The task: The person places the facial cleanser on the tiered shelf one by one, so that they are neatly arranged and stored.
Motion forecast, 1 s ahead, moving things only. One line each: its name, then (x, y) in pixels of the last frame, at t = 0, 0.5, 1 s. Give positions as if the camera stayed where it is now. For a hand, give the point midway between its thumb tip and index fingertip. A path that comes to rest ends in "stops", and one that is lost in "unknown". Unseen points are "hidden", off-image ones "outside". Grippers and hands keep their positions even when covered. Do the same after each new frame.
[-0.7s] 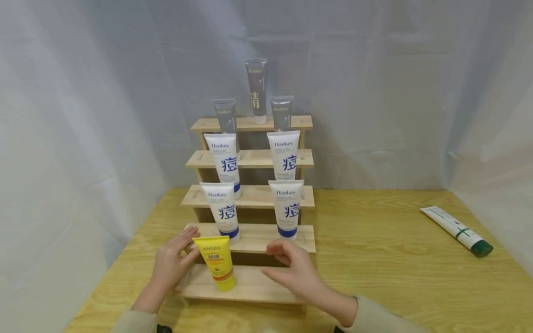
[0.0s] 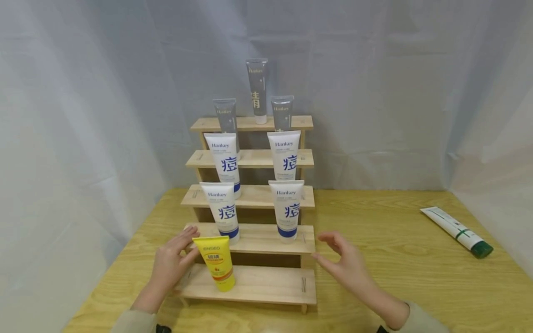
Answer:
right hand: (304, 244) (332, 232) (360, 222)

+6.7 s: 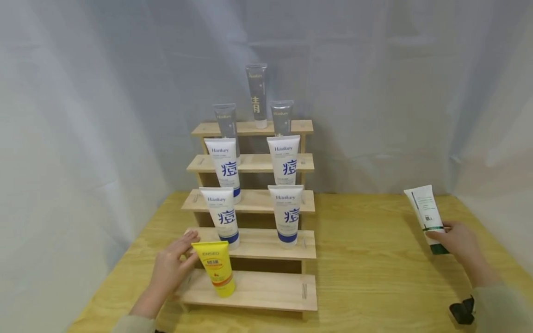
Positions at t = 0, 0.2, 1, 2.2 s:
white tube with green cap: hidden (412, 217) (350, 234) hidden

